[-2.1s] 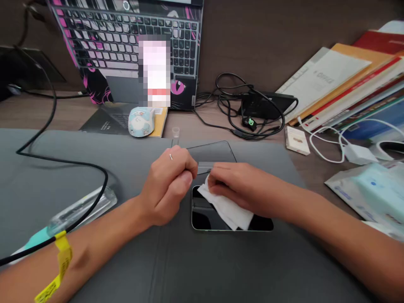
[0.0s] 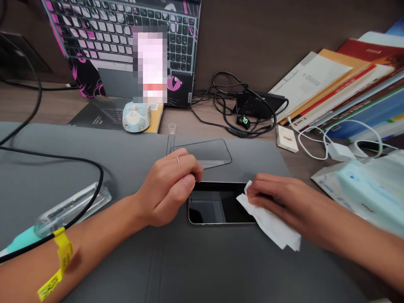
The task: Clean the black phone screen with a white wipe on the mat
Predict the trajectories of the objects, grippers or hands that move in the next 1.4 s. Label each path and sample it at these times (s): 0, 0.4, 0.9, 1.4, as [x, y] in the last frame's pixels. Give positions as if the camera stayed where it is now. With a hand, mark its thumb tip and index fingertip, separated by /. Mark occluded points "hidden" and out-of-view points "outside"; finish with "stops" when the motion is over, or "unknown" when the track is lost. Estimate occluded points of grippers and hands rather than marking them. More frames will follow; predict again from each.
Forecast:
white wipe: [270, 222] [247, 173] [250, 196] [262, 159]
left hand: [192, 174]/[195, 187] [194, 171]/[198, 181] [199, 166]/[195, 144] [200, 168]/[197, 143]
right hand: [250, 194]/[257, 206] [239, 159]/[240, 164] [239, 181]/[237, 188] [268, 145]/[263, 151]

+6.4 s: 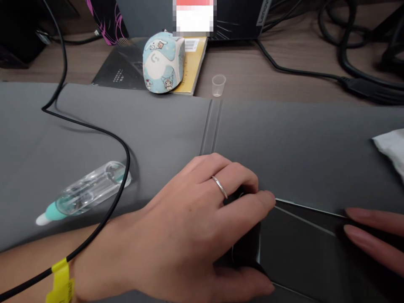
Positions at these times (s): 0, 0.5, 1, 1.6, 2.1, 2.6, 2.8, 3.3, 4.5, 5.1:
clear glass screen protector: [303, 248] [320, 259] [287, 250] [317, 265] [319, 262] [320, 262] [322, 262] [322, 264] [305, 253] [305, 253]
left hand: [272, 276]/[270, 205] [251, 258]/[277, 204] [238, 247]/[276, 212] [246, 263]/[278, 211] [255, 270]/[284, 213] [259, 271]/[284, 210] [261, 273]/[285, 211] [257, 272]/[283, 212] [269, 285]/[273, 208] [266, 285]/[270, 213]

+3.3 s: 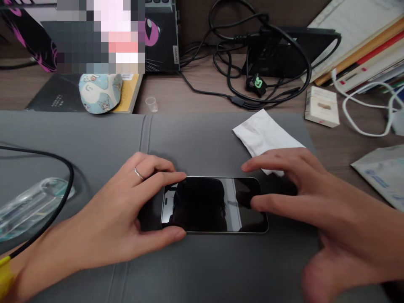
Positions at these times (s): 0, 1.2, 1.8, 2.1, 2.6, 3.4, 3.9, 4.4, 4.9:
right hand: outside/[246, 203] outside/[190, 206] outside/[178, 212] outside/[177, 202] [288, 297]/[246, 204] [280, 287]/[250, 205] [281, 292]/[252, 216] [180, 279]/[170, 208] [252, 144]/[263, 127]

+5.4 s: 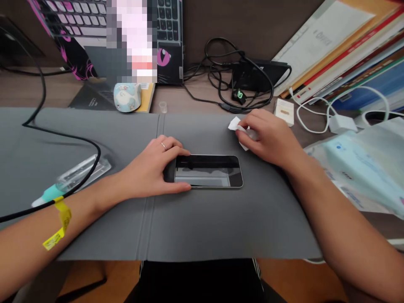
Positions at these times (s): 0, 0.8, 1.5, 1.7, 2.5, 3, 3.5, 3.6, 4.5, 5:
white wipe: [239, 131] [180, 171] [201, 189] [187, 184] [188, 188] [187, 175] [191, 172] [193, 176] [190, 174] [186, 172]
left hand: [191, 186]/[191, 155] [190, 188]/[186, 158] [191, 191]/[188, 156] [190, 193]/[186, 158] [191, 198]/[187, 158] [193, 201]/[189, 150] [192, 198]/[191, 131] [192, 197]/[192, 132] [196, 189]/[193, 134] [196, 189]/[193, 138]
right hand: [237, 132]/[237, 135] [183, 170]/[188, 177] [185, 177]/[193, 182] [180, 169]/[188, 176] [178, 171]/[186, 179] [181, 161]/[187, 169] [180, 158]/[182, 163] [181, 163]/[184, 168] [190, 167]/[188, 170] [189, 168]/[191, 170]

